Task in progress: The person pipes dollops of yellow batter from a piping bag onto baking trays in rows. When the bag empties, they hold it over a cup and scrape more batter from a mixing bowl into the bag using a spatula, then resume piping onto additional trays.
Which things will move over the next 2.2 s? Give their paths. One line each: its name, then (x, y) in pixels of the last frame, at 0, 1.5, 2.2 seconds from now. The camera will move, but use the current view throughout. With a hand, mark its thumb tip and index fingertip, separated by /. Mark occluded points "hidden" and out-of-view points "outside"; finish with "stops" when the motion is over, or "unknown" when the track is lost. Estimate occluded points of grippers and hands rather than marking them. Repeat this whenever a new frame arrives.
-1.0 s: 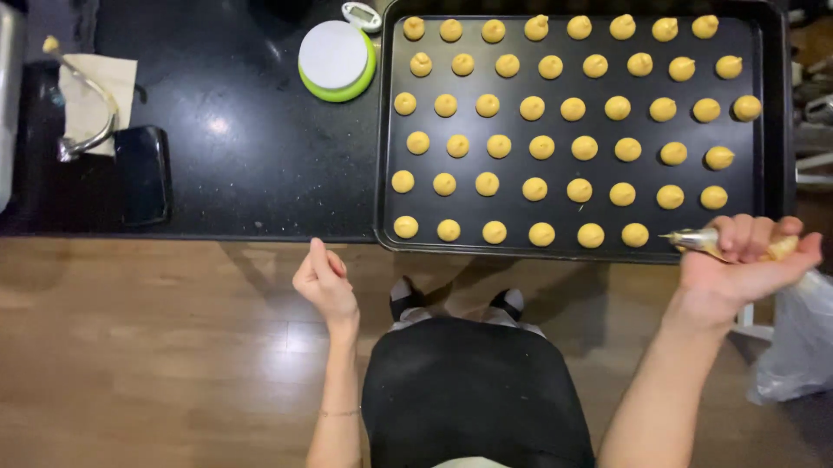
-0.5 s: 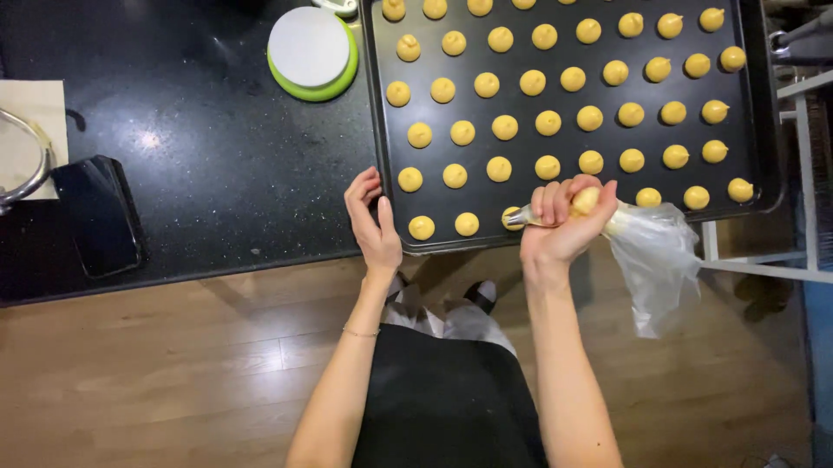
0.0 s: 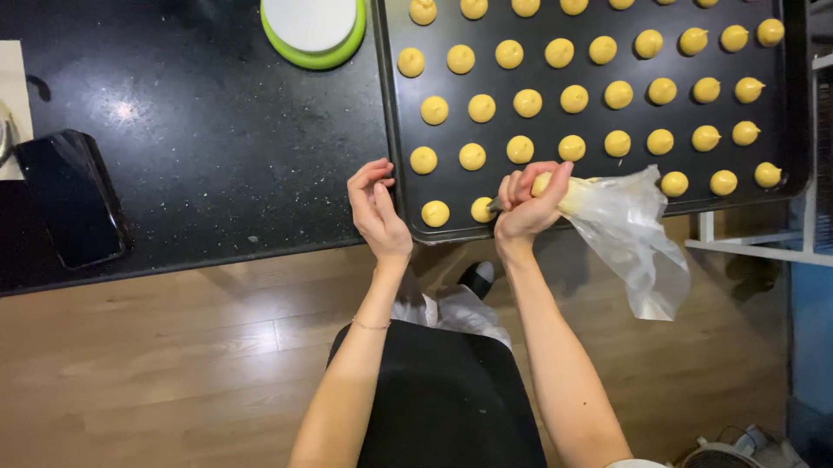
clear plastic piping bag with yellow batter: (601, 218) outside outside
left hand: (378, 182)/(381, 169) (497, 248)/(496, 211) outside
right hand: (576, 168)/(533, 183) (815, 274)/(817, 249) outside

